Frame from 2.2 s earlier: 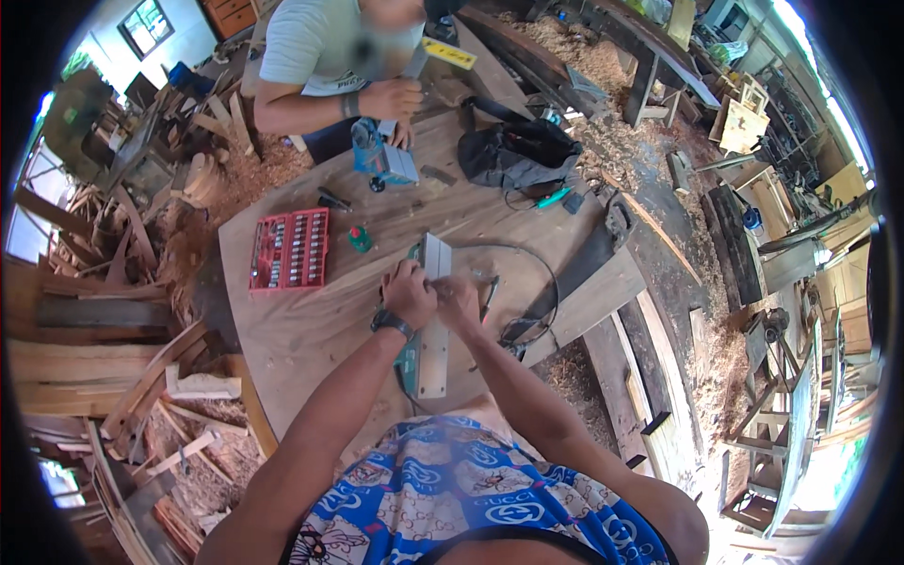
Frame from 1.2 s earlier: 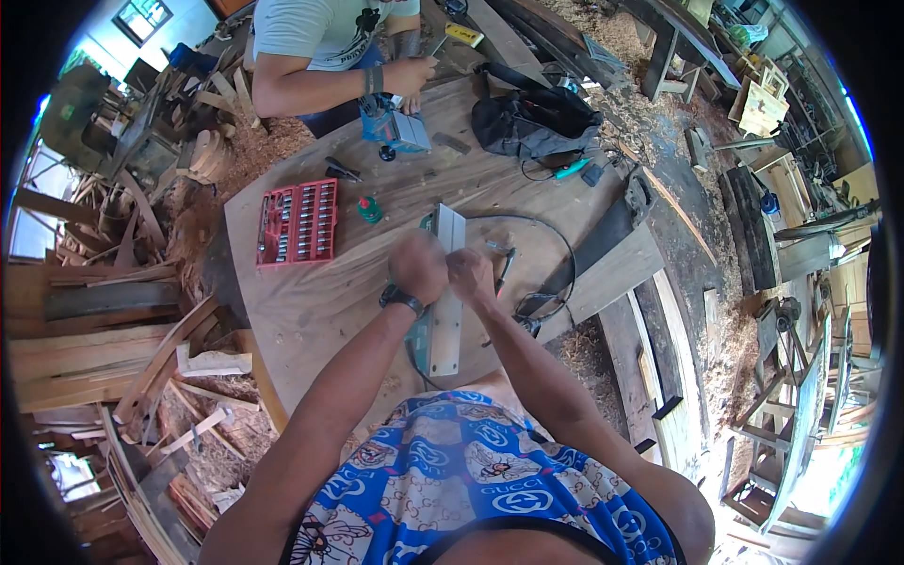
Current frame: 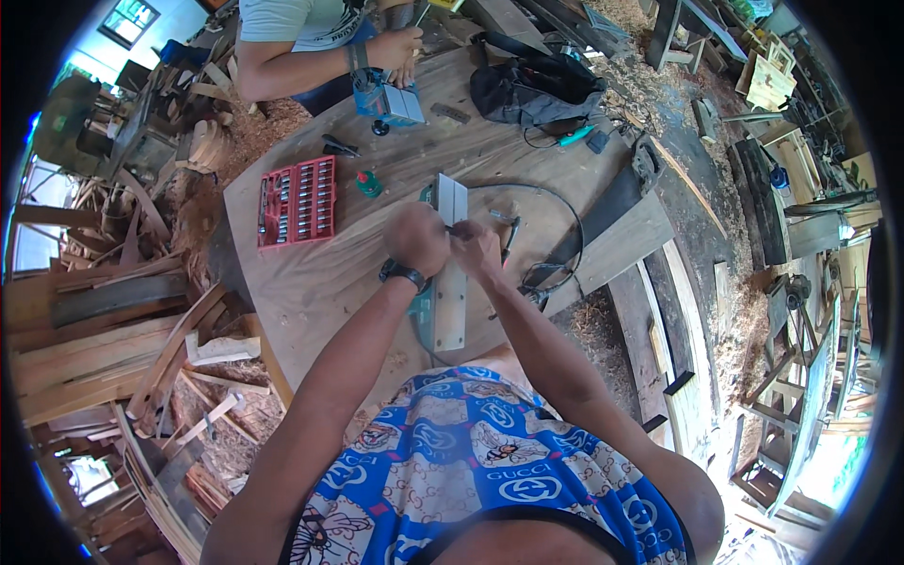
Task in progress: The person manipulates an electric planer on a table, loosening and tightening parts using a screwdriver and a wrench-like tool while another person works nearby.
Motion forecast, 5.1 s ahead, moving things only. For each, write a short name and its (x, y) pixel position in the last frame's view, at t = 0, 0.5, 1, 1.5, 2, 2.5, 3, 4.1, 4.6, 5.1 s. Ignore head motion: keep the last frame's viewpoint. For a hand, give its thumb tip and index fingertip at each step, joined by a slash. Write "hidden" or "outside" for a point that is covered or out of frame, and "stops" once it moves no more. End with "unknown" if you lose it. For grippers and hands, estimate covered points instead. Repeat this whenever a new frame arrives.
teal electric planer: (445, 261) (444, 263) (448, 262) (445, 264) (444, 266) (429, 265) (425, 260) (425, 259) (427, 261) (435, 262)
left hand: (444, 234)/(444, 225) (442, 234)/(442, 221) (443, 231)/(442, 222) (443, 234)/(441, 221) (440, 235)/(437, 224) (427, 230)/(424, 217) (422, 223)/(418, 213) (423, 223)/(418, 213) (425, 224)/(422, 216) (433, 230)/(429, 218)

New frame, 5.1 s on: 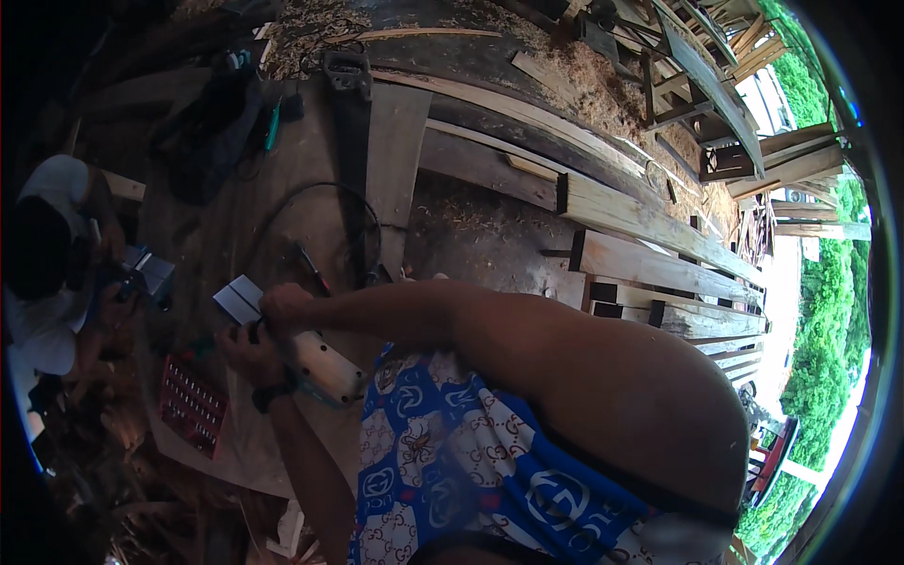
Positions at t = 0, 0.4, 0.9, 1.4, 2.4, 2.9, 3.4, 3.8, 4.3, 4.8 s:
right hand: (277, 326)/(277, 317) (276, 318)/(283, 312) (277, 313)/(280, 305) (283, 300)/(284, 295) (276, 309)/(276, 302) (280, 307)/(283, 304) (279, 309)/(281, 300) (278, 312)/(281, 302) (277, 310)/(283, 301) (280, 303)/(280, 295)

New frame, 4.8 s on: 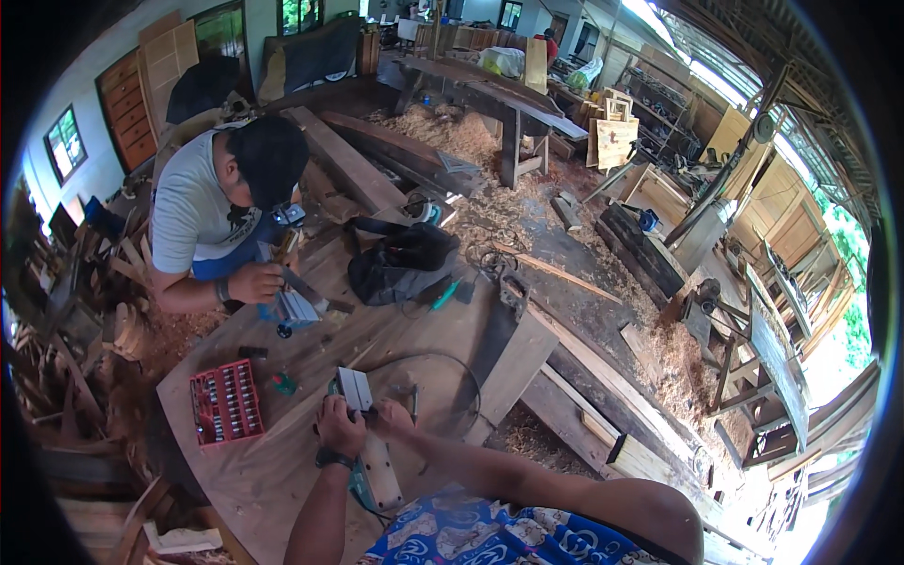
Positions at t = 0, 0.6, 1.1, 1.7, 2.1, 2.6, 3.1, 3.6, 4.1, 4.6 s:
left hand: (358, 414)/(347, 404) (346, 405)/(340, 398) (346, 406)/(340, 399) (341, 405)/(334, 401) (342, 404)/(335, 400) (343, 407)/(337, 402) (345, 407)/(339, 401) (348, 406)/(341, 399) (337, 402)/(333, 398) (413, 419)/(409, 415)
right hand: (368, 413)/(370, 408) (368, 415)/(365, 406) (365, 417)/(366, 407) (361, 416)/(362, 411) (361, 416)/(364, 410) (361, 415)/(363, 407) (365, 415)/(366, 407) (386, 410)/(383, 407) (379, 414)/(378, 410) (410, 395)/(405, 391)

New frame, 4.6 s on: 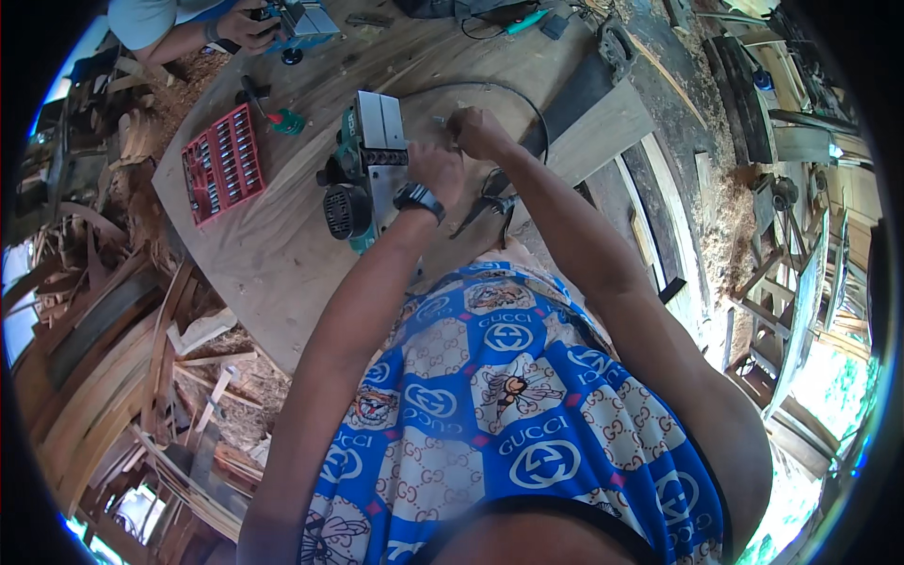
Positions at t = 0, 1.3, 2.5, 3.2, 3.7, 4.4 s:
teal electric planer: (379, 184) (370, 231) (378, 213) stops
left hand: (456, 165)/(451, 159) (369, 215)/(325, 178) (370, 191)/(365, 186) (375, 182)/(373, 175) (377, 178)/(378, 170) (371, 181)/(370, 174)
right hand: (457, 133)/(451, 128) (408, 239)/(416, 243) (405, 179)/(409, 173) (402, 168)/(409, 167) (409, 163)/(412, 161) (396, 170)/(401, 168)

